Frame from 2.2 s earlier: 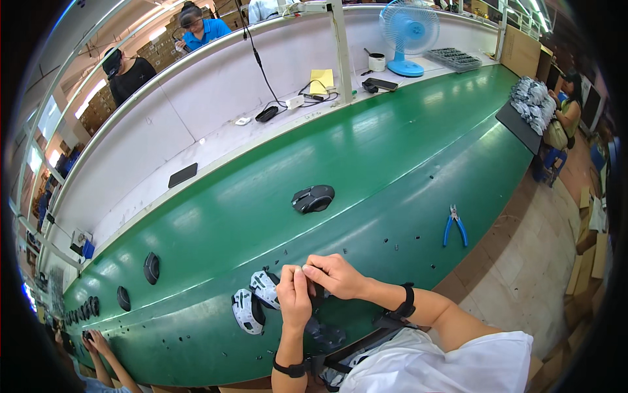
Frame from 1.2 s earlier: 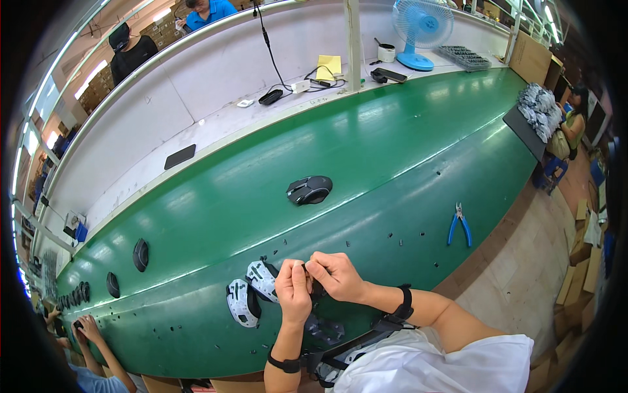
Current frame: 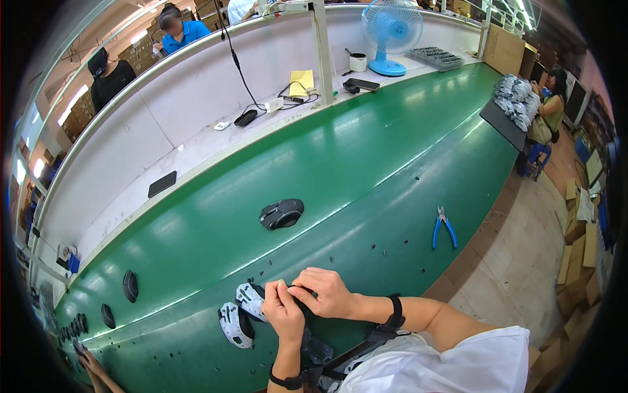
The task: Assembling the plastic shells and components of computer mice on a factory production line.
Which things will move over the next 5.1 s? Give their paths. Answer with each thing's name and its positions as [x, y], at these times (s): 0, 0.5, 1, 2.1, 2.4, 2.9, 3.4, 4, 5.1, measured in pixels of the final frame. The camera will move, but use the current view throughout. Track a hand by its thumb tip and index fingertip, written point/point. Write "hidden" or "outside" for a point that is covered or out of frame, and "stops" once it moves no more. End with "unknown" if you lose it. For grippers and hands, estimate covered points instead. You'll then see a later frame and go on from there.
black forked mouse top cover: [299, 299] [303, 297] [293, 282] [299, 277] [289, 286] [287, 287] [281, 282] [285, 269] [305, 292]
white mouse shell with black sides: [251, 301] [251, 301] [251, 301] [257, 291] [273, 299] [276, 295] [274, 291] [281, 276] [295, 284]
left hand: [280, 283]/[284, 289] [285, 288]/[288, 292] [272, 279]/[280, 276] [253, 275]/[247, 276] [253, 277]/[269, 276] [268, 272]/[269, 271] [274, 277]/[268, 268] [299, 293]/[277, 269] [302, 301]/[276, 277]
right hand: [294, 288]/[298, 287] [295, 284]/[297, 287] [298, 290]/[286, 270] [310, 278]/[300, 272] [300, 287]/[297, 282] [295, 289]/[295, 263] [296, 298]/[288, 266] [306, 300]/[294, 252] [312, 299]/[304, 266]

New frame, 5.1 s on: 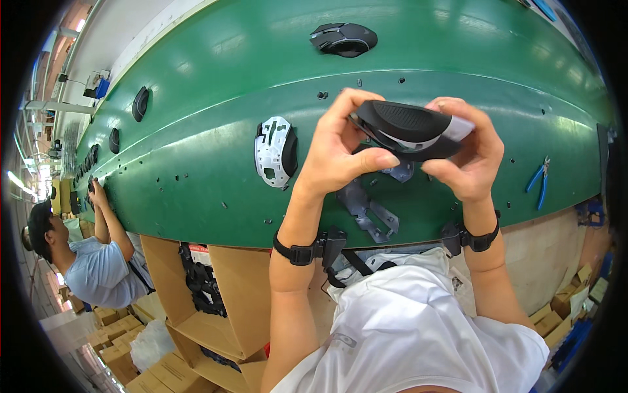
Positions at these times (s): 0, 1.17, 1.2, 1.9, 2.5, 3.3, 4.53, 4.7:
black forked mouse top cover: [412, 145] [384, 93] [384, 93] [411, 86] [395, 120] [407, 112] [399, 135] [400, 132]
white mouse shell with black sides: [412, 127] [395, 113] [389, 111] [335, 78] [382, 107] [391, 150] [395, 134] [399, 132]
left hand: [401, 157]/[378, 103] [398, 141]/[377, 116] [394, 137]/[372, 114] [340, 90]/[328, 78] [379, 140]/[370, 114] [419, 194]/[379, 177] [410, 156]/[388, 117] [411, 152]/[388, 114]
right hand: [418, 161]/[435, 108] [405, 142]/[429, 113] [405, 140]/[426, 114] [403, 109]/[408, 82] [398, 143]/[404, 91] [427, 189]/[431, 156] [424, 126]/[401, 108] [422, 135]/[406, 110]

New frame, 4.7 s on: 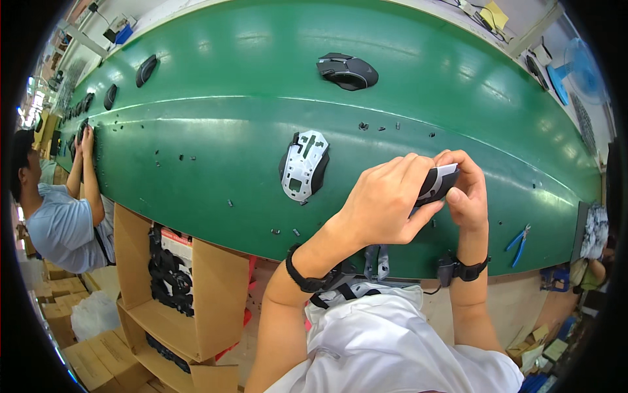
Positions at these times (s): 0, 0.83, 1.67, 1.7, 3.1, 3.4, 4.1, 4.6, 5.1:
black forked mouse top cover: [437, 184] [434, 183] [418, 150] [418, 150] [428, 133] [438, 160] [437, 152] [434, 208] [434, 230]
white mouse shell with black sides: [432, 183] [428, 184] [417, 156] [417, 156] [421, 144] [432, 163] [430, 155] [436, 187] [437, 202]
left hand: [437, 201]/[431, 166] [440, 202]/[428, 174] [426, 178]/[407, 142] [426, 178]/[407, 141] [396, 142]/[398, 130] [421, 164]/[407, 135] [421, 169]/[408, 136] [419, 212]/[428, 177] [430, 241]/[427, 204]
right hand: [451, 190]/[438, 165] [441, 180]/[439, 166] [423, 187]/[430, 154] [424, 187]/[430, 154] [434, 181]/[450, 134] [447, 172]/[442, 143] [419, 186]/[442, 138] [431, 212]/[441, 182] [428, 236]/[441, 214]

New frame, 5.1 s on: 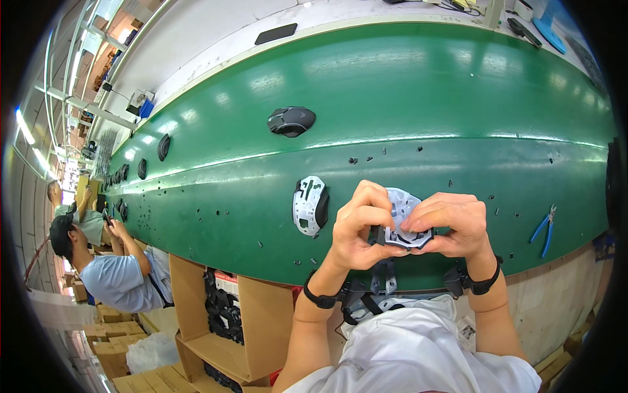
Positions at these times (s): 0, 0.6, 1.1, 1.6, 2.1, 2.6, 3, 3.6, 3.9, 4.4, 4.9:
black forked mouse top cover: [402, 246] [386, 279] [386, 183] [341, 120] stops
white mouse shell with black sides: [403, 219] [380, 235] [384, 187] [341, 121] stops
black forked mouse top cover: [403, 224] [403, 224] [403, 224] [403, 224] [393, 184] [351, 182] [410, 185] [416, 192] [410, 216] [409, 199] [412, 200]
left hand: [409, 254]/[396, 223] [408, 287]/[382, 253] [372, 183]/[370, 155] [332, 185]/[290, 168] [335, 160]/[322, 144] [348, 159]/[377, 153] [415, 180]/[408, 189] [404, 174]/[400, 185] [413, 177]/[411, 193] [402, 169]/[400, 185] [409, 175]/[402, 190]
right hand: [408, 251]/[415, 228] [409, 265]/[416, 258] [396, 215]/[396, 179] [417, 100]/[425, 84] [413, 179]/[416, 166] [380, 214]/[366, 196] [433, 164]/[427, 170] [421, 172]/[429, 187] [425, 176]/[433, 188] [417, 173]/[417, 181] [421, 177]/[425, 184]

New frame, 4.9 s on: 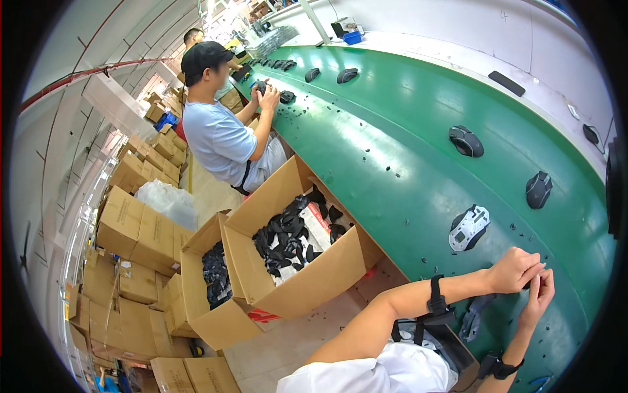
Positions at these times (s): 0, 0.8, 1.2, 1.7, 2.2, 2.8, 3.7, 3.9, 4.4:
black forked mouse top cover: [528, 283] [531, 287] [520, 296] [525, 267] [510, 252] [551, 258] [544, 263] [529, 260] [531, 258]
white mouse shell with black sides: [469, 228] [469, 228] [469, 228] [469, 228] [469, 228] [445, 214] [505, 222] [516, 229] [518, 244]
left hand: [541, 265]/[528, 272] [540, 270]/[528, 274] [540, 279]/[529, 284] [530, 249]/[520, 256] [514, 213]/[509, 233] [472, 218]/[461, 183] [520, 226]/[513, 197] [520, 240]/[527, 202] [526, 238]/[529, 216]
right hand: [537, 274]/[533, 281] [537, 278]/[533, 286] [537, 286]/[534, 292] [554, 271]/[554, 267] [523, 267]/[523, 258] [546, 261]/[541, 259] [540, 280]/[540, 263] [522, 281]/[531, 263] [523, 276]/[526, 266]

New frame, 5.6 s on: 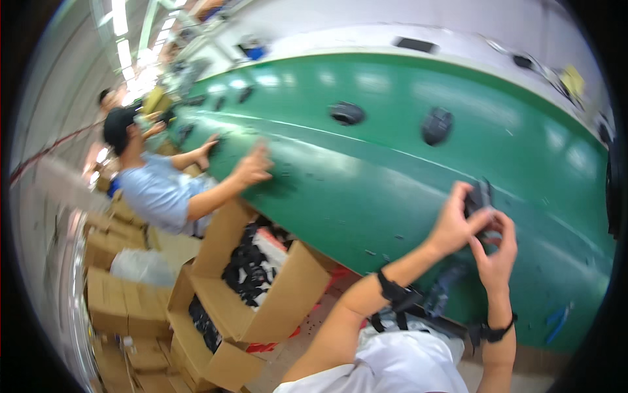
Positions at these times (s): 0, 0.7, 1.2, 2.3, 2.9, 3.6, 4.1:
black forked mouse top cover: [481, 203] [486, 212] [498, 203] [487, 228] [498, 208] [490, 157] [480, 151]
white mouse shell with black sides: [477, 208] [482, 217] [493, 209] [484, 231] [495, 214] [488, 160] [479, 153]
left hand: [488, 210]/[476, 192] [490, 211]/[487, 189] [496, 227]/[497, 197] [488, 234]/[480, 222] [484, 226]/[487, 201] [443, 176]/[438, 167] [437, 324]/[460, 281]
right hand: [472, 239]/[494, 211] [478, 240]/[486, 210] [493, 227]/[499, 215] [497, 235]/[500, 222] [522, 216]/[512, 215] [515, 165]/[503, 165] [512, 301]/[545, 279]

